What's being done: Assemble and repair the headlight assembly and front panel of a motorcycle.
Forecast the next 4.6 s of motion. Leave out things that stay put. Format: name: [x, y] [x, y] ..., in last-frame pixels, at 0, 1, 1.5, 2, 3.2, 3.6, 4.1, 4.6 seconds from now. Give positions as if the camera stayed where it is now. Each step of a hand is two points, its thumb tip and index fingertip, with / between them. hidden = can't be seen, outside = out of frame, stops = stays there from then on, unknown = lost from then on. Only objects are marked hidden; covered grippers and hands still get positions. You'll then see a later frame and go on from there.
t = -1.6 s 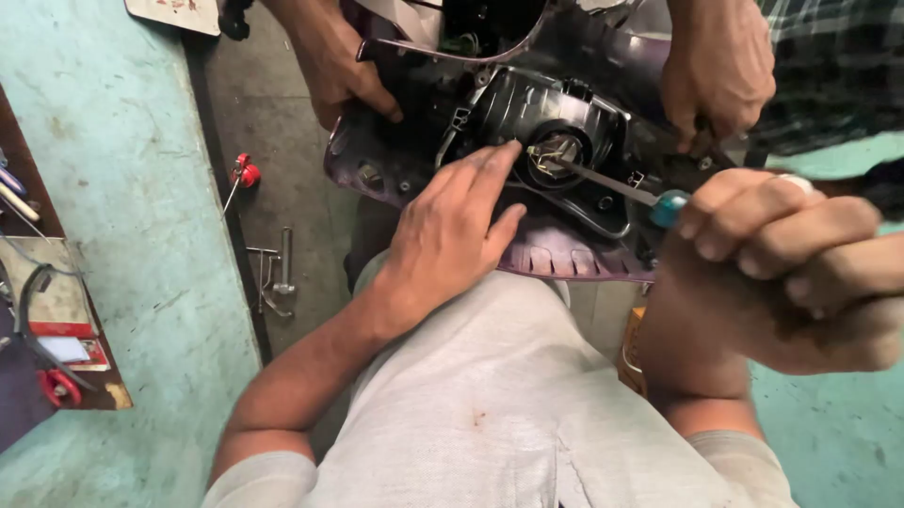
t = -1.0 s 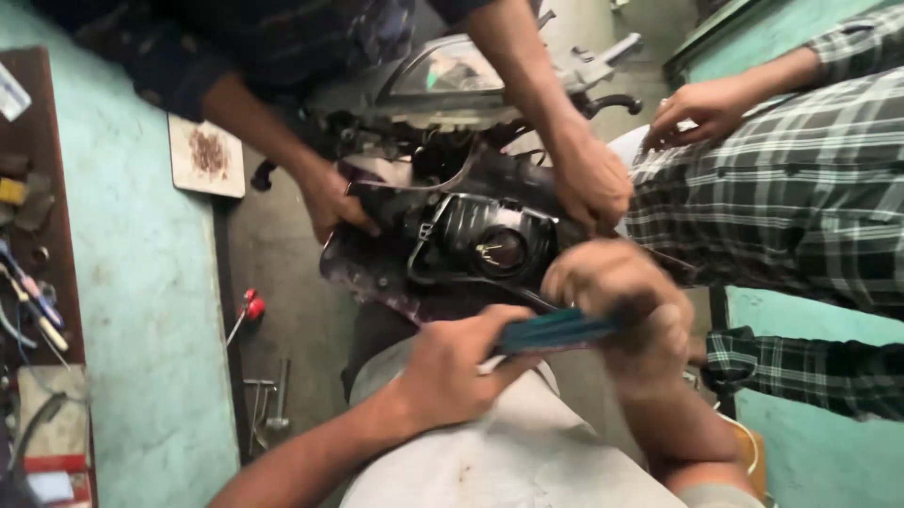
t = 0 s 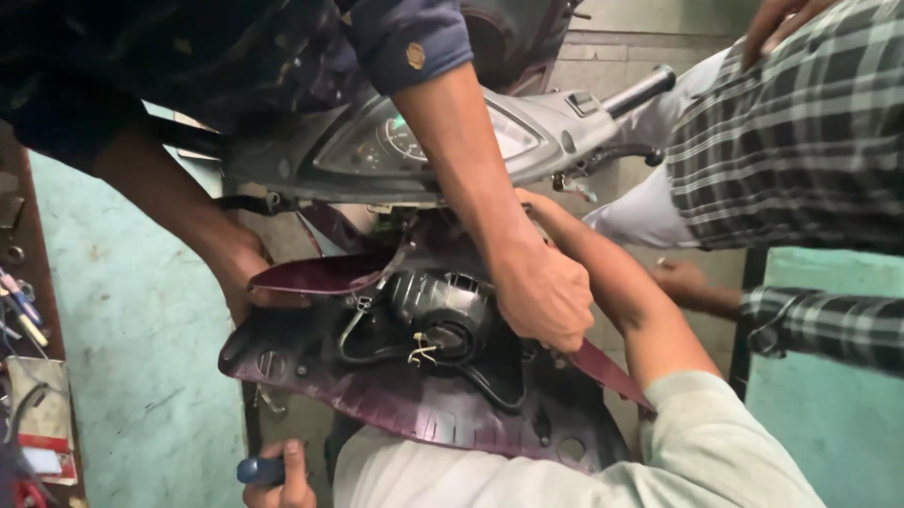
blue-handled screwdriver: [260, 471] [215, 503] [210, 507] outside outside [189, 497] [213, 469] [217, 480]
maroon and black headlight panel: [431, 346] [383, 410] [383, 419] [383, 426] [363, 442] [343, 423] [354, 414] [344, 420]
green LED headlight bulb: hidden hidden hidden hidden [435, 283] [435, 283] [455, 282] [476, 281]
left hand: [290, 441]/[291, 445] [256, 475]/[253, 465] unknown
right hand: [471, 198]/[475, 194] [489, 236]/[485, 226] [507, 250]/[498, 238] [539, 278]/[534, 252] [575, 344]/[568, 355] [538, 216]/[546, 202] [445, 195]/[465, 168] [504, 234]/[509, 191]

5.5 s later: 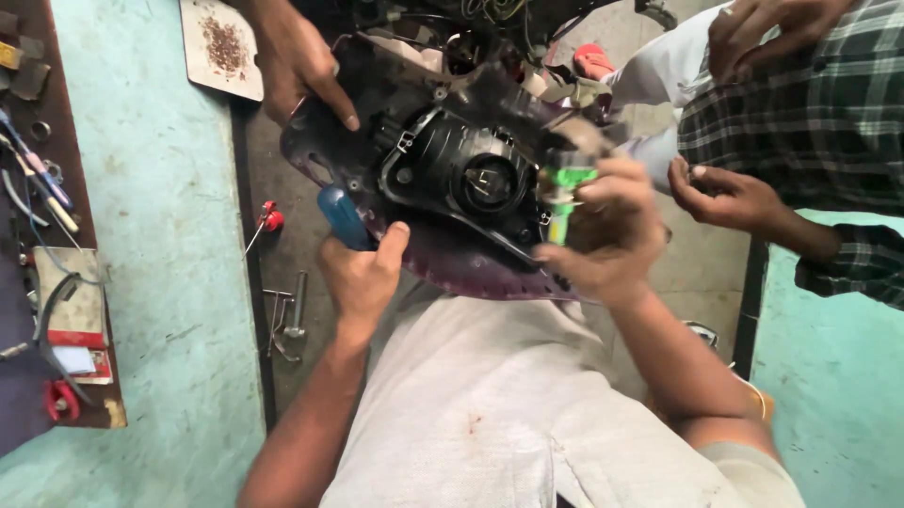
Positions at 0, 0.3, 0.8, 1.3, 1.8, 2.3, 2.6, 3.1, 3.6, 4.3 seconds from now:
blue-handled screwdriver: [346, 222] [348, 224] [488, 258] [494, 234] [460, 165] [530, 125] [493, 160] [322, 222] [327, 209] [335, 210]
maroon and black headlight panel: [459, 181] [460, 175] [455, 169] [455, 169] [455, 169] [473, 186] [464, 174] [440, 177] [430, 178] [422, 174]
green LED headlight bulb: [565, 190] [533, 197] [539, 202] [538, 226] [600, 173] [576, 150] [659, 63] [486, 160] [458, 174] [440, 172]
left hand: [398, 224]/[385, 236] [394, 222]/[368, 221] [515, 265]/[504, 221] [525, 256]/[514, 246] [510, 201]/[481, 168] [537, 149]/[518, 116] [516, 197]/[503, 190] [396, 223]/[331, 194] [396, 216]/[329, 182] [395, 216]/[355, 194]
right hand: [545, 258]/[590, 190] [510, 257]/[559, 204] [504, 272]/[555, 218] [591, 248]/[616, 186] [600, 205]/[606, 167] [594, 159]/[612, 139] [657, 99]/[687, 72] [527, 185]/[533, 145] [499, 204]/[507, 163] [480, 202]/[494, 155]

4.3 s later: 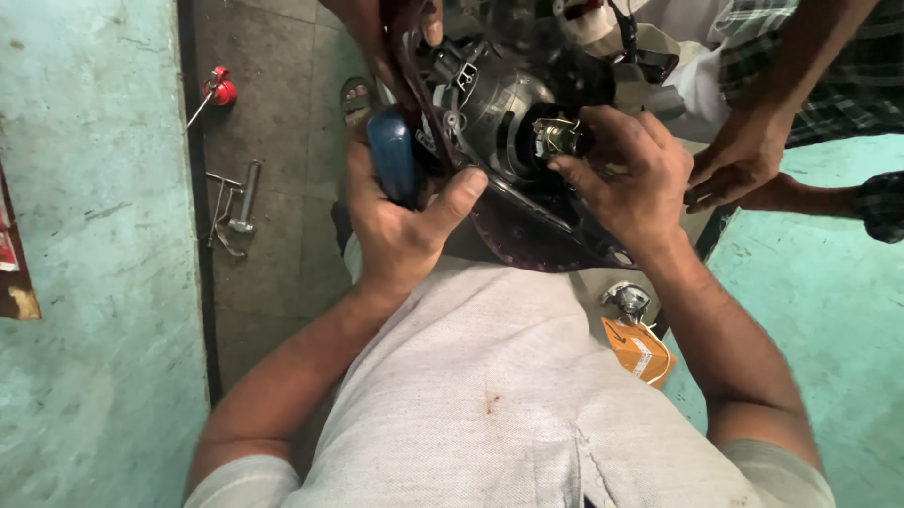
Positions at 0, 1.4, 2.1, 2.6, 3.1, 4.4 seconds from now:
blue-handled screwdriver: [394, 158] [398, 168] [658, 73] [617, 97] [621, 95] [745, 88]
maroon and black headlight panel: [520, 130] [519, 127] [552, 144] [554, 155] [543, 153] [547, 144]
left hand: [476, 181]/[419, 139] [470, 193]/[428, 144] [597, 103]/[609, 59] [564, 112]/[584, 72] [567, 115]/[586, 71] [713, 115]/[706, 77]
right hand: [552, 165]/[585, 111] [562, 165]/[576, 110] [577, 148]/[587, 119] [579, 153]/[588, 116] [576, 155]/[590, 130] [586, 155]/[594, 135]

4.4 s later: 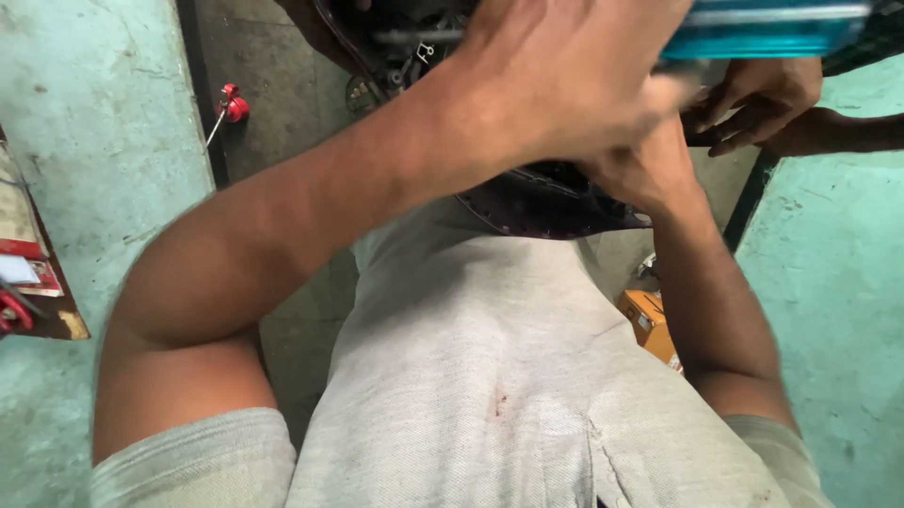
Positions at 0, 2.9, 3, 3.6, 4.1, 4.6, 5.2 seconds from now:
maroon and black headlight panel: [523, 120] [550, 141] [546, 138] [549, 136] [565, 144] [579, 128] [573, 128]
green LED headlight bulb: hidden [572, 115] [564, 111] [567, 112] [579, 122] [590, 109] [589, 101]
right hand: [563, 128]/[570, 105] [601, 141]/[607, 112] [598, 133]/[599, 112] [600, 137]/[598, 115] [592, 142]/[600, 124] [602, 135]/[614, 116] [600, 129]/[611, 111]

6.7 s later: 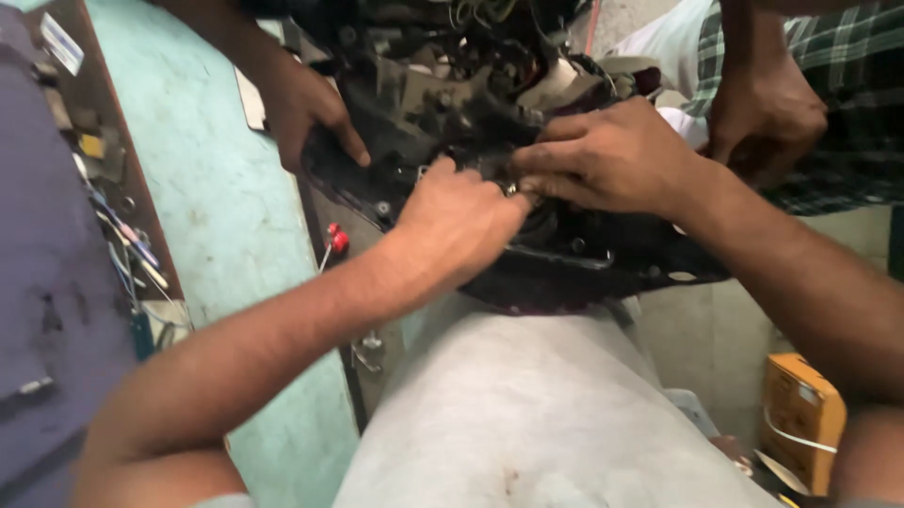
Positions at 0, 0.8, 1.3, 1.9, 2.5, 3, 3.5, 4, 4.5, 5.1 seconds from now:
maroon and black headlight panel: [508, 198] [517, 203] [520, 196] [518, 197] [517, 201] [519, 198] [521, 201] [517, 203] stops
green LED headlight bulb: [520, 183] [522, 189] [529, 182] [530, 188] [529, 189] [530, 185] [531, 187] [529, 187] [536, 198] [530, 196]
left hand: [499, 213]/[510, 203] [495, 217]/[505, 214] [498, 212]/[507, 203] [484, 209]/[483, 207] [485, 205]/[476, 206] [496, 210]/[514, 191] [502, 217]/[518, 197] [498, 216]/[524, 191] [499, 229]/[533, 202] [499, 212]/[513, 203]
right hand: [534, 189]/[515, 158] [533, 188]/[521, 163] [546, 187]/[525, 167] [551, 185]/[527, 155] [551, 173]/[523, 145] [540, 178]/[516, 156] [533, 175]/[514, 160] [535, 171]/[517, 158] [560, 194]/[542, 182] [554, 192]/[538, 177]

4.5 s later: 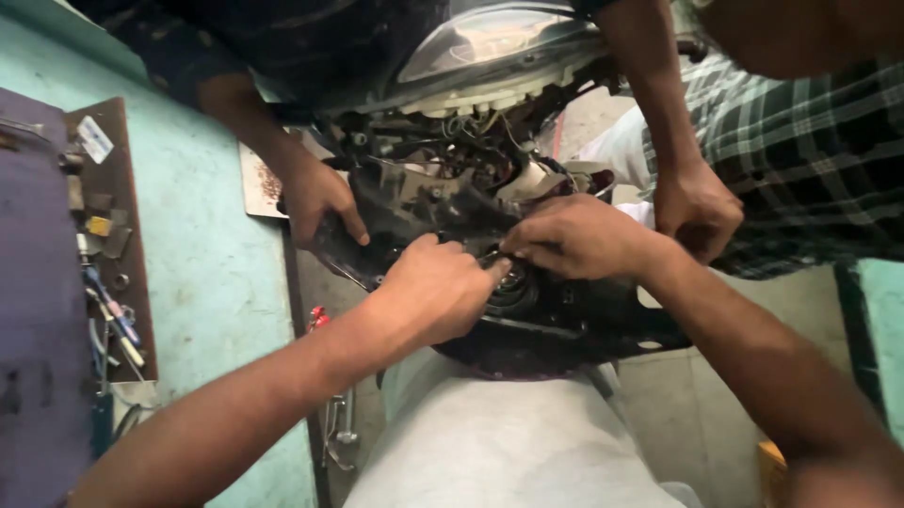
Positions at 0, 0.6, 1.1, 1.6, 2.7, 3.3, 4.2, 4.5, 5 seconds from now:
left hand: [476, 289]/[504, 265] [475, 274]/[488, 266] [468, 279]/[472, 268] [482, 274]/[485, 268] [473, 278]/[490, 268] [477, 270]/[473, 269] [481, 263]/[479, 261] [481, 268]/[470, 269] [472, 276]/[461, 279]
right hand: [526, 256]/[509, 247] [522, 255]/[507, 244] [516, 263]/[505, 241] [520, 258]/[507, 241] [519, 259]/[512, 247] [513, 272]/[507, 249] [519, 278]/[506, 242] stops

